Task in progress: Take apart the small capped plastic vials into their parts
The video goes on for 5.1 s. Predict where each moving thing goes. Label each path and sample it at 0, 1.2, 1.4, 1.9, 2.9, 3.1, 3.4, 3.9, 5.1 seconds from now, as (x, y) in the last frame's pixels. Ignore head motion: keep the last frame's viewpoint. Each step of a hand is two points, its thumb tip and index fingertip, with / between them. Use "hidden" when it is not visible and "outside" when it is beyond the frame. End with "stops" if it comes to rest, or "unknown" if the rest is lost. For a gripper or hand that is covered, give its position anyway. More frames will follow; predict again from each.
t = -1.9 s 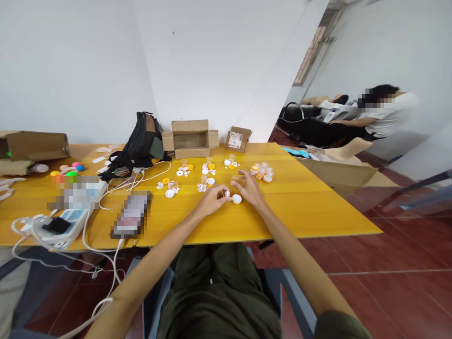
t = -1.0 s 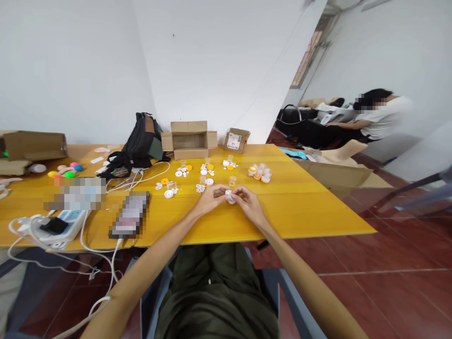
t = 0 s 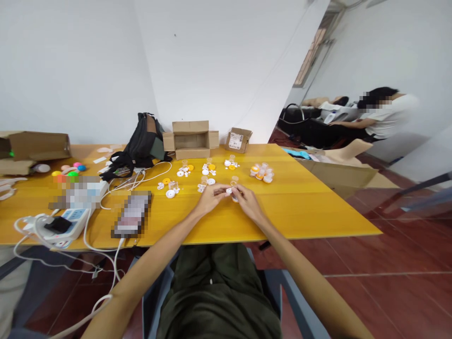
small white plastic insert: (229, 191) (229, 192) (229, 192) (229, 192) (237, 181) (237, 181) (234, 183) (231, 184) (237, 185)
left hand: (231, 195)/(232, 191) (234, 197)/(229, 195) (234, 197)/(229, 195) (234, 197)/(230, 194) (228, 191)/(228, 193) (227, 189)/(229, 192) (230, 185)/(233, 185) stops
right hand: (230, 187)/(233, 197) (230, 187)/(230, 197) (229, 187)/(233, 198) (229, 187)/(235, 199) (240, 181)/(236, 188) (239, 181)/(236, 187) (235, 184)/(231, 187) (233, 186)/(228, 186) (238, 182)/(237, 193)

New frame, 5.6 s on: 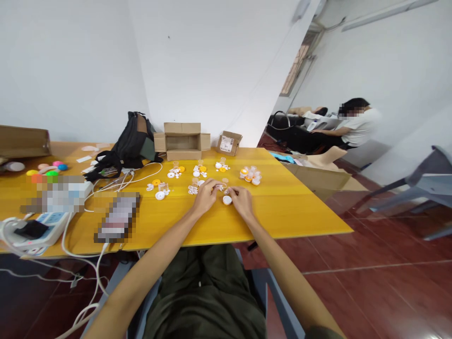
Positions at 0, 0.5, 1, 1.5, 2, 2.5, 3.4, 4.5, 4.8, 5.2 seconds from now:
small plastic vial with white top: (227, 200) (227, 200) (227, 200) (227, 199) (225, 198) (226, 200) (225, 190) (225, 190) (225, 189) (229, 193)
left hand: (217, 186)/(225, 186) (218, 188)/(222, 188) (221, 190)/(225, 185) (231, 206)/(227, 199) (226, 203)/(228, 199) (226, 205)/(228, 203) (226, 194)/(230, 184) (227, 194)/(229, 186) (228, 192)/(226, 185) (221, 182)/(222, 179)

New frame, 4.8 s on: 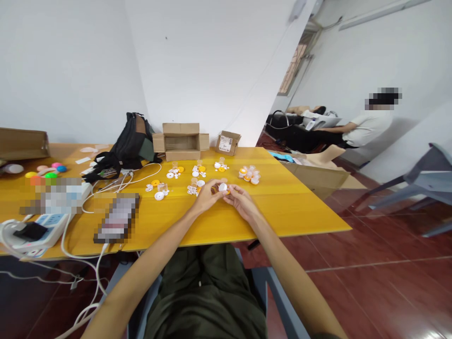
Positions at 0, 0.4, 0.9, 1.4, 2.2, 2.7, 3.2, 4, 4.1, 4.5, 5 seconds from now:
small plastic vial with white top: (224, 188) (228, 193) (229, 200) (229, 202) (227, 201) (225, 202) (225, 204) stops
left hand: (227, 192)/(226, 184) (220, 182)/(221, 179) (218, 191)/(224, 187) (215, 193)/(219, 195) (223, 202)/(225, 202) (221, 202)/(222, 205) (220, 203)/(223, 206) (221, 204)/(222, 207) (221, 204)/(221, 207) (222, 203)/(222, 206) (220, 199)/(222, 202)
right hand: (226, 188)/(228, 188) (228, 190)/(227, 189) (223, 204)/(225, 197) (223, 206)/(226, 198) (220, 207)/(222, 198) (220, 208)/(220, 200) (221, 208)/(218, 203) (225, 205)/(224, 208) (226, 205)/(225, 208) stops

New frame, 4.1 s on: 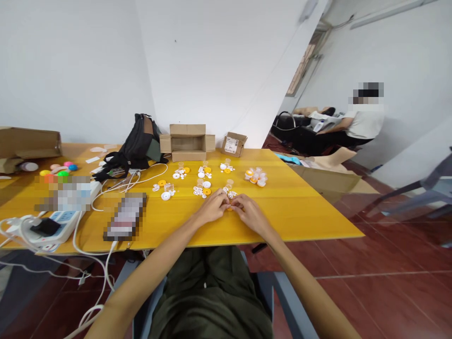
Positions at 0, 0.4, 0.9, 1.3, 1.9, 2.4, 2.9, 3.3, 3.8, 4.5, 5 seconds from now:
yellow plastic disc: hidden hidden (230, 207) (230, 207) hidden hidden (229, 202) (230, 201) (241, 199) (240, 199) hidden
left hand: (227, 205)/(227, 208) (227, 205)/(227, 207) (226, 201)/(227, 203) (225, 200)/(228, 202) (224, 201)/(229, 203) (230, 210)/(229, 206) (231, 209)/(230, 206) (231, 206)/(232, 203) (231, 210)/(232, 208) (231, 206)/(233, 208) (235, 206)/(238, 208)
right hand: (232, 206)/(230, 210) (231, 207)/(232, 209) (233, 206)/(233, 209) (236, 200)/(236, 203) (230, 205)/(225, 207) (229, 204)/(227, 208) (231, 203)/(227, 208) (230, 203)/(231, 205) (241, 198)/(244, 203) (241, 197)/(239, 201) (236, 204)/(236, 203)

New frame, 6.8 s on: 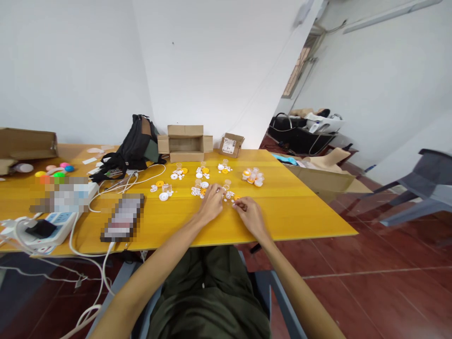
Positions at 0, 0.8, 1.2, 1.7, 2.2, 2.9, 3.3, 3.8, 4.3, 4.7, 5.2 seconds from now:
yellow plastic disc: hidden (236, 199) (234, 198) (232, 197) (231, 190) stops
left hand: (219, 198)/(228, 198) (221, 201)/(228, 195) (222, 201)/(227, 196) (223, 200)/(228, 196) (239, 209)/(231, 189) (243, 200)/(238, 191) (240, 197)/(237, 191) (235, 192)/(234, 188) (240, 194)/(234, 187) (238, 196)/(234, 184) (220, 203)/(231, 189)
right hand: (232, 204)/(232, 206) (233, 204)/(234, 201) (232, 203)/(232, 200) (233, 202)/(233, 201) (237, 201)/(237, 201) (254, 190)/(253, 190) (244, 193)/(242, 191) (239, 196)/(234, 191) (244, 187)/(240, 181) (243, 181)/(237, 174) (247, 187)/(241, 181)

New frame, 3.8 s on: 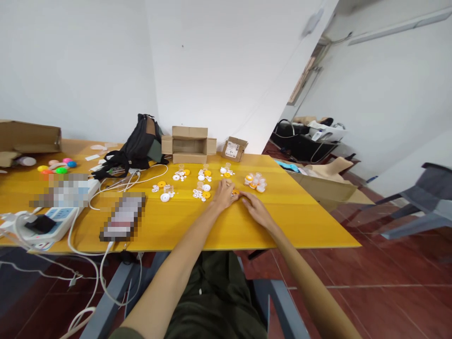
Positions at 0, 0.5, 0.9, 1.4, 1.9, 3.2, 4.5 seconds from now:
left hand: (237, 196)/(236, 192) (241, 198)/(236, 191) (239, 201)/(236, 188) (221, 206)/(233, 193) (221, 205)/(232, 192) (221, 201)/(226, 195) (222, 203)/(234, 197)
right hand: (241, 200)/(236, 195) (246, 192)/(242, 185) (245, 185)/(240, 178) (248, 191)/(243, 185) (249, 194)/(244, 187) (244, 200)/(243, 191) (246, 198)/(247, 190)

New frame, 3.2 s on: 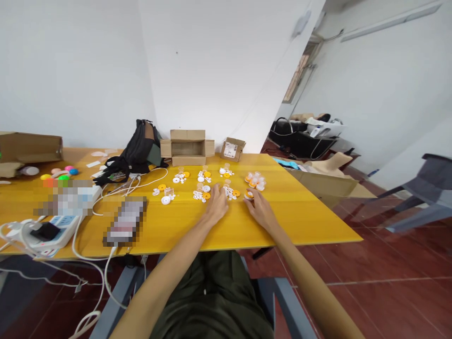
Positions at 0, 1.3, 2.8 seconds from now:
small vial with orange and white cap: (249, 194) (251, 193) (237, 203)
left hand: (222, 202)/(227, 196) (223, 203)/(234, 197) (210, 196)/(211, 196)
right hand: (245, 199)/(243, 191) (246, 197)/(247, 189) (234, 207)/(232, 198)

